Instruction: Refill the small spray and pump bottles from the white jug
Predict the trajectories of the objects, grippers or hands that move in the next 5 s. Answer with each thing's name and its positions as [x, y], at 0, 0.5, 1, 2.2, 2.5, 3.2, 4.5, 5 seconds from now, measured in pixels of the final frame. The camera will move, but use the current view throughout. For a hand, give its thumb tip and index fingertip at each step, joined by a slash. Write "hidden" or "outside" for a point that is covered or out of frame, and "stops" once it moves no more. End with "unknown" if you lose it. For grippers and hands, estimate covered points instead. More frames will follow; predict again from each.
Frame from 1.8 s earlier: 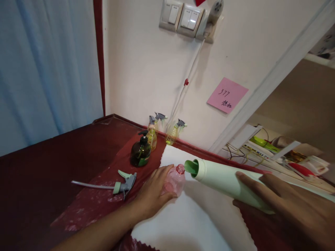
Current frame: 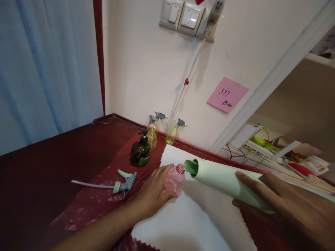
white jug with green spout: [243, 186] [243, 186] [244, 186] [243, 186] [243, 186] [243, 187] [210, 172] [212, 173]
right hand: [249, 199]/[238, 177] [251, 201]/[240, 176] [249, 200]/[239, 176] [249, 202]/[238, 177] [249, 199]/[239, 176] [246, 204]/[240, 178] [235, 167]/[240, 161] [240, 173]/[253, 164]

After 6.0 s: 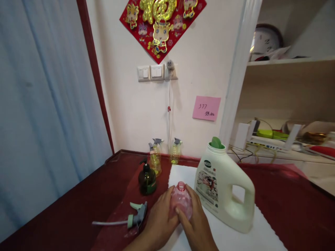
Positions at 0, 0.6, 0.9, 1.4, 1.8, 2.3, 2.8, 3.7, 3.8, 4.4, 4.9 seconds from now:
gray and green spray head with tube: [138, 217] [142, 212] [141, 213] [144, 163] [180, 142] [185, 168] [184, 172] stops
left hand: [178, 212]/[174, 188] [140, 217]/[144, 203] [131, 226]/[139, 221] [145, 172]/[143, 161] [179, 151]/[173, 144] [182, 176]/[181, 169] [184, 181]/[183, 175] [185, 183]/[183, 176] [186, 183]/[184, 177] [180, 183]/[180, 175] [181, 184]/[180, 176]

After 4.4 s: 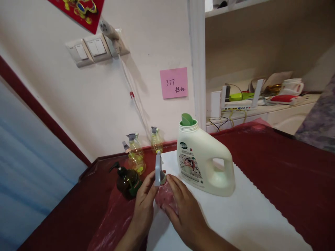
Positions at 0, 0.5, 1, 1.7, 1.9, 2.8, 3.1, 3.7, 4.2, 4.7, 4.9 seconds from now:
pink translucent bottle: [166, 196] [166, 196] [166, 196] [166, 197] [167, 197] [167, 196] [166, 196] [166, 197] [166, 202] [163, 205] [162, 206]
left hand: [158, 180]/[159, 170] [159, 181]/[158, 171] [160, 181]/[159, 173] [160, 182]/[158, 177] [160, 182]/[158, 178] [161, 182]/[159, 176] [161, 182]/[158, 176] [159, 188]/[154, 181] [161, 188]/[159, 175] [162, 182]/[164, 172] [163, 185]/[164, 175]
right hand: [168, 202]/[166, 178] [168, 202]/[165, 177] [169, 202]/[166, 178] [169, 202]/[167, 179] [169, 202]/[167, 179] [169, 203]/[167, 180] [170, 202]/[167, 179] [172, 203]/[169, 179] [174, 186]/[176, 166] [155, 173]/[161, 176] [156, 177]/[160, 177]

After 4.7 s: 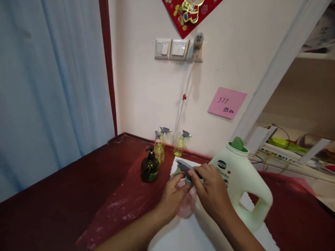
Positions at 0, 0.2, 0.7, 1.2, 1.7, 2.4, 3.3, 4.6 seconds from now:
left hand: [192, 181]/[193, 173] [193, 185]/[193, 176] [195, 192]/[191, 175] [195, 185]/[193, 177] [196, 187]/[195, 177] [194, 189]/[192, 177] [192, 182]/[196, 178] [194, 186]/[196, 176]
right hand: [190, 171]/[190, 176] [191, 174]/[190, 176] [192, 175]/[191, 180] stops

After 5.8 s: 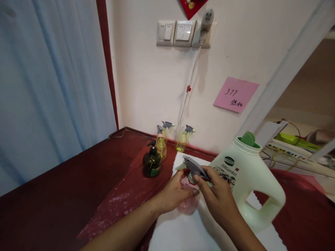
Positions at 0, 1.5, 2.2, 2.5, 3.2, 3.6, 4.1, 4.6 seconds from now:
gray and green spray head with tube: [194, 168] [192, 168] [193, 167] [195, 168] [200, 171] [198, 170] [194, 169] [194, 170]
left hand: [201, 191]/[195, 171] [200, 190]/[194, 171] [199, 190]/[200, 176] stops
right hand: [196, 175]/[193, 173] [195, 175]/[193, 174] [196, 175]/[194, 173] [197, 176]/[196, 174] [199, 179]/[199, 176] [197, 178]/[197, 177] stops

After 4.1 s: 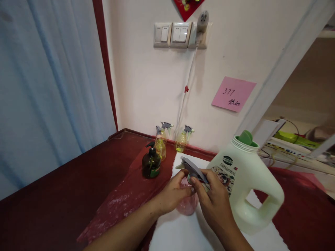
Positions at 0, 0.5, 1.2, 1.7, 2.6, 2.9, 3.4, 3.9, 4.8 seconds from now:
left hand: [199, 189]/[197, 173] [201, 189]/[197, 174] [200, 189]/[196, 175] [200, 189]/[195, 176] [200, 189]/[196, 175] [201, 189]/[197, 176] [200, 189]/[197, 175] [199, 188]/[195, 176] [199, 182]/[195, 170]

